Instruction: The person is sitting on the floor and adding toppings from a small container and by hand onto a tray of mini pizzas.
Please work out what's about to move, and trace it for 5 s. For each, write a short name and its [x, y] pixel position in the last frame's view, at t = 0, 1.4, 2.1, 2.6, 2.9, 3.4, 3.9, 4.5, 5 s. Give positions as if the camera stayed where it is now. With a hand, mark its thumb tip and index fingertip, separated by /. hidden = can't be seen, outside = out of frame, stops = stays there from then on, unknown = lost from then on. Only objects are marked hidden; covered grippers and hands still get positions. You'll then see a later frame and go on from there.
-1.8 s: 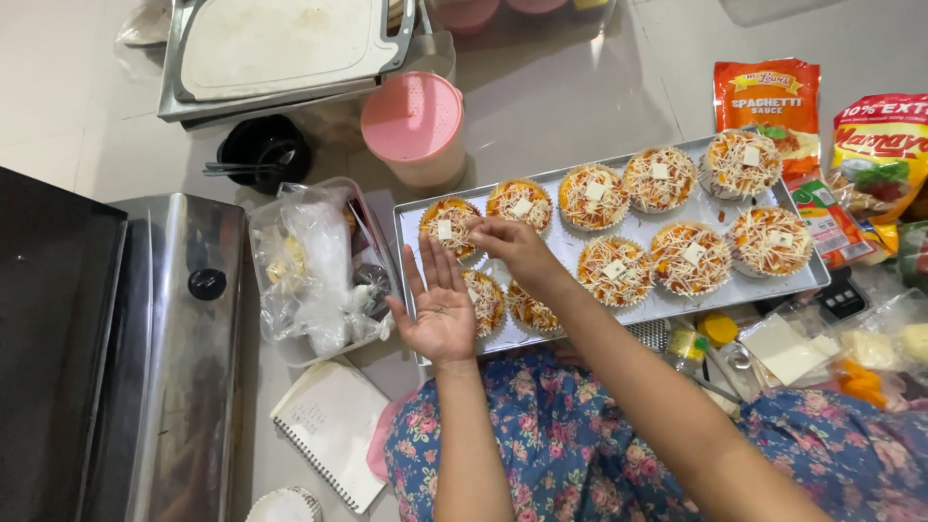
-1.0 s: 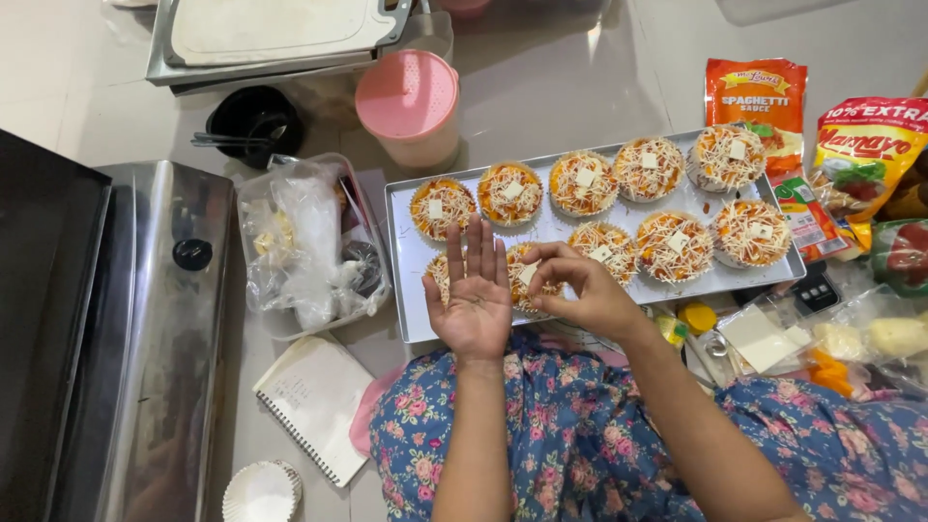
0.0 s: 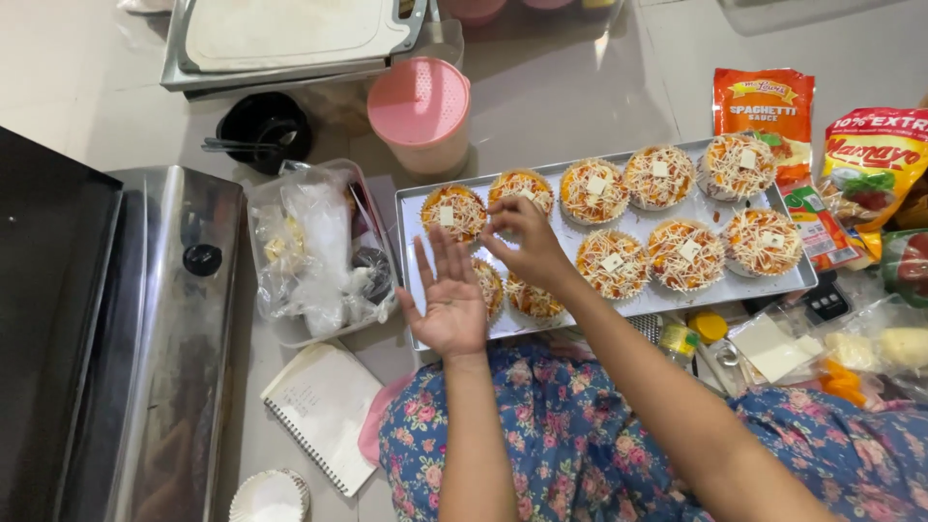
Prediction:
left hand: [394, 292]/[414, 240] [380, 292]/[396, 244] [448, 283]/[481, 233] [444, 275]/[473, 230] [438, 272]/[464, 228] unknown
right hand: [483, 241]/[489, 237] [467, 218]/[463, 213] [503, 308]/[506, 301] [529, 255]/[532, 252] [533, 197]/[537, 197] [526, 199]/[530, 200] [548, 188]/[549, 186] [589, 299]/[594, 288] [616, 207]/[623, 205]

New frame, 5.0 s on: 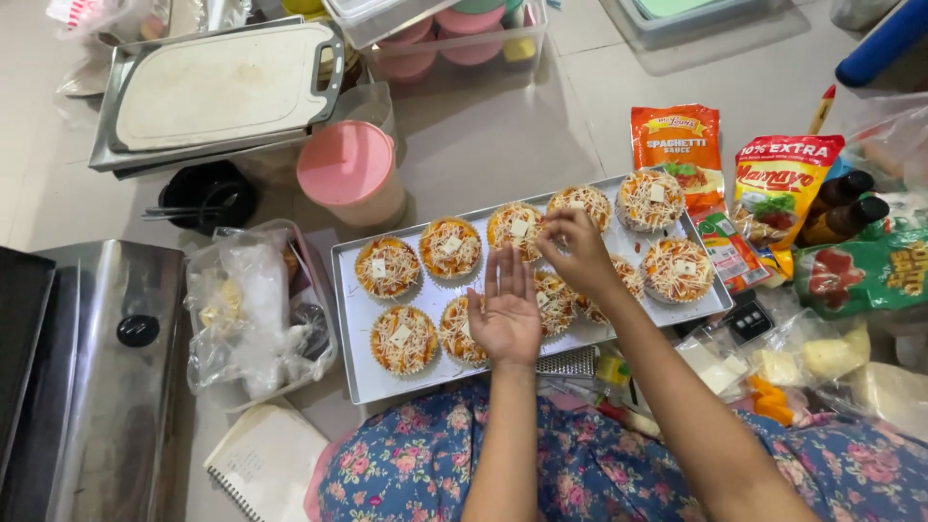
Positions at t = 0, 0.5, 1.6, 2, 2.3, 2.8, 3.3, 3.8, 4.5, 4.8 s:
left hand: [466, 291]/[489, 254] [454, 285]/[476, 248] [475, 275]/[498, 239] [482, 272]/[510, 233] [507, 263]/[541, 226] [622, 175]/[646, 155] [644, 146]/[642, 128] [648, 144]/[646, 125] [611, 158]/[612, 140] [556, 158]/[555, 137]
right hand: [538, 245]/[544, 242] [524, 225]/[529, 224] [585, 200]/[588, 201] [587, 210]/[584, 201] [574, 268]/[575, 258] [692, 204]/[697, 203] [693, 230]/[654, 183] [686, 225]/[656, 174] [645, 195]/[648, 199] [592, 244]/[581, 209]

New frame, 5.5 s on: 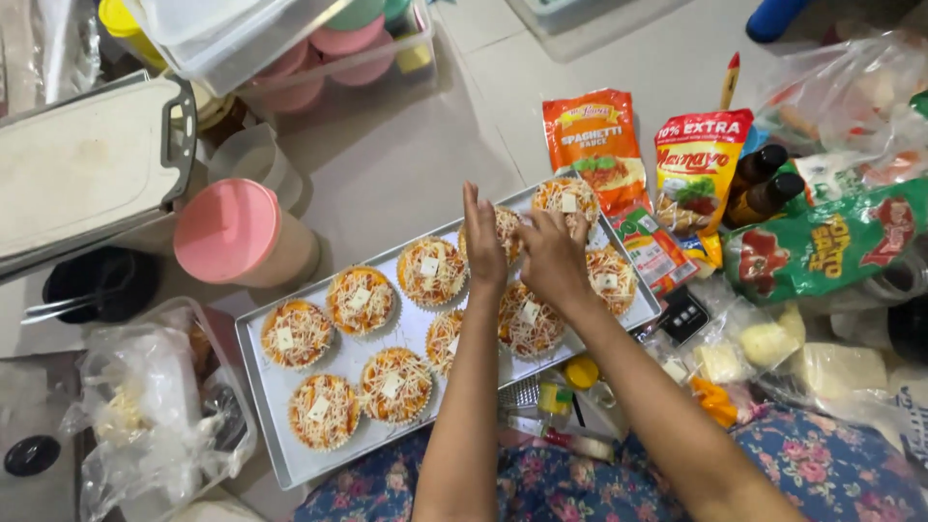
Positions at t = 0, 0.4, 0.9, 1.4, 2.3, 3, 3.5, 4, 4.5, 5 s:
orange sauce piping bag: [713, 400] [713, 400] [713, 400] [707, 377] [596, 501] [550, 506] [574, 498] [564, 341] [545, 354] [552, 317]
left hand: [487, 199]/[472, 180] [527, 294]/[524, 271] [576, 506]/[560, 455] outside/[574, 519] outside/[570, 501] outside outside/[555, 506] [482, 495]/[482, 471] [470, 488]/[473, 468] [472, 491]/[474, 470]
right hand: [529, 248]/[517, 239] [564, 289]/[558, 275] [732, 369]/[720, 358] [718, 399]/[725, 377] outside/[592, 435] [556, 505]/[541, 469] [564, 454]/[547, 439] [554, 341]/[560, 338] [522, 344]/[544, 353] [542, 311]/[553, 323]

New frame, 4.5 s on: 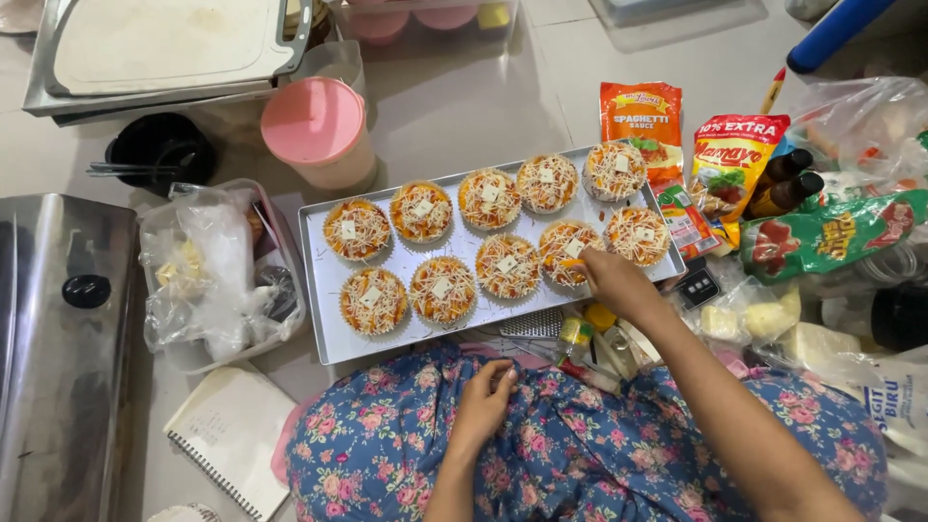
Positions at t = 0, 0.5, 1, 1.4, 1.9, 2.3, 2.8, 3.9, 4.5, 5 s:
orange sauce piping bag: [594, 276] [605, 247] [649, 290] [690, 283] [684, 290] [708, 270] [543, 278] [544, 313] [519, 314] [500, 314]
left hand: [511, 377]/[512, 366] [512, 379]/[512, 369] [513, 375]/[513, 367] [517, 374]/[516, 365] [518, 370]/[519, 362] [517, 371]/[516, 363] [516, 380]/[512, 371] [520, 386]/[515, 376] [514, 388]/[513, 379] [503, 375]/[494, 353]
right hand: [575, 266]/[592, 278] [596, 242]/[603, 256] [632, 236]/[641, 257] [667, 230]/[665, 231] [658, 247]/[658, 257] [699, 225]/[711, 241] [528, 270]/[530, 278] [521, 272]/[523, 266] [450, 276]/[446, 279] [467, 274]/[479, 277]

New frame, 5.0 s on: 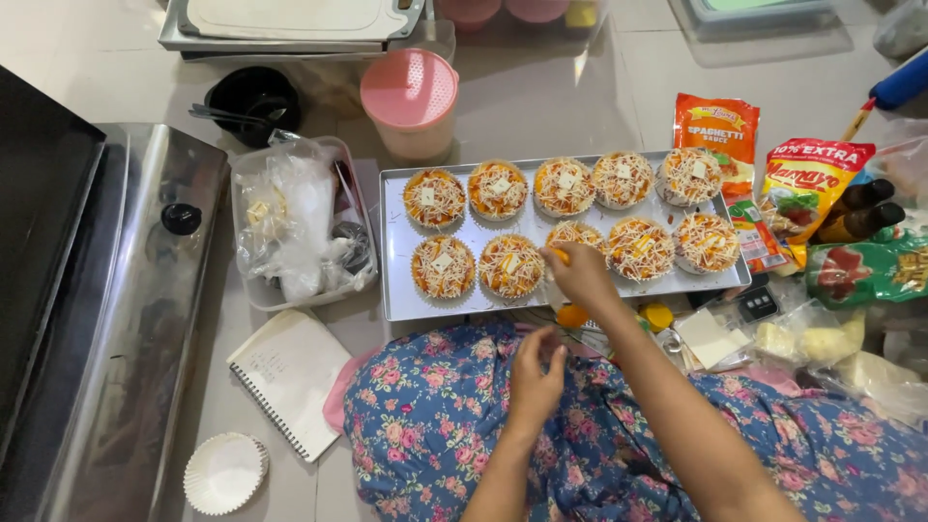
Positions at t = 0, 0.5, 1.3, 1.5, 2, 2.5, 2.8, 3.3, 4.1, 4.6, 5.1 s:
orange sauce piping bag: [568, 294] [554, 312] [527, 316] [508, 322] [520, 328] [537, 283] [508, 247] [531, 245] [566, 242] [570, 243] [591, 231]
left hand: [564, 353]/[557, 332] [557, 343]/[560, 344] [536, 334]/[509, 312] [523, 330]/[497, 309] [527, 334]/[506, 311] [545, 314]/[524, 284] [518, 257]/[498, 232] [508, 240]/[494, 221] [571, 250]/[554, 227] [571, 247]/[558, 226] [589, 246]/[576, 226]
right hand: [538, 253]/[547, 259] [555, 288]/[538, 268] [467, 265]/[476, 270] [444, 280]/[451, 278] [452, 287]/[463, 291] [488, 217]/[491, 229] [449, 200]/[455, 203] [447, 205]/[450, 206] [514, 190]/[515, 197] [516, 197]/[517, 203] [549, 167]/[552, 173]

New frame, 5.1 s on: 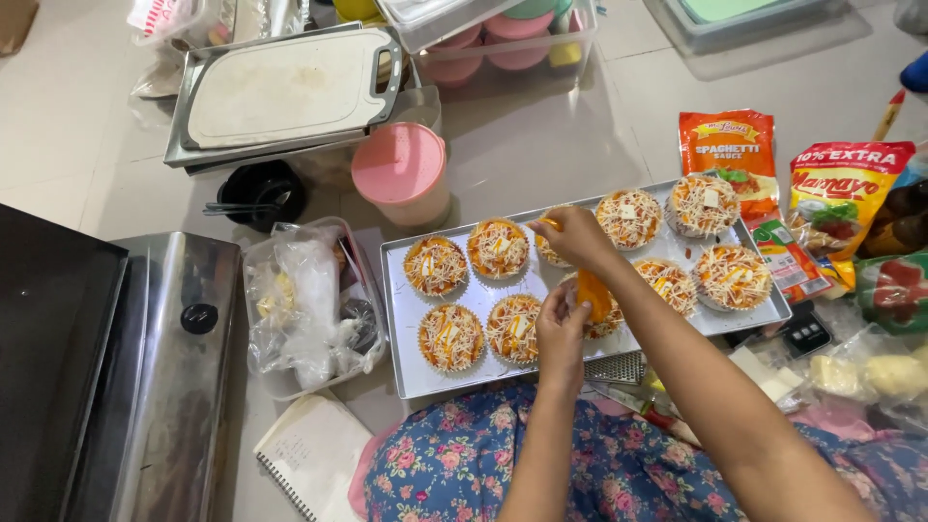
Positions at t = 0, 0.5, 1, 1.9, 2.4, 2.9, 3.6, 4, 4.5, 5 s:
orange sauce piping bag: [590, 287] [637, 294] [638, 295] [694, 287] [695, 274] [705, 284] [755, 276] [770, 277] [759, 267] [763, 273]
left hand: [589, 305]/[574, 283] [638, 304]/[619, 279] [637, 301]/[620, 280] [693, 303]/[674, 278] [699, 282]/[680, 261] [706, 295]/[690, 274] [752, 296]/[730, 271] [774, 296]/[753, 270] [767, 278]/[747, 257] [773, 284]/[749, 263]
right hand: [536, 227]/[542, 230] [578, 239]/[581, 240] [577, 247]/[576, 249] [645, 217]/[648, 221] [651, 210]/[652, 211] [661, 223]/[659, 224] [718, 197]/[718, 186] [735, 206]/[734, 198] [721, 200]/[718, 198] [725, 208]/[723, 206]

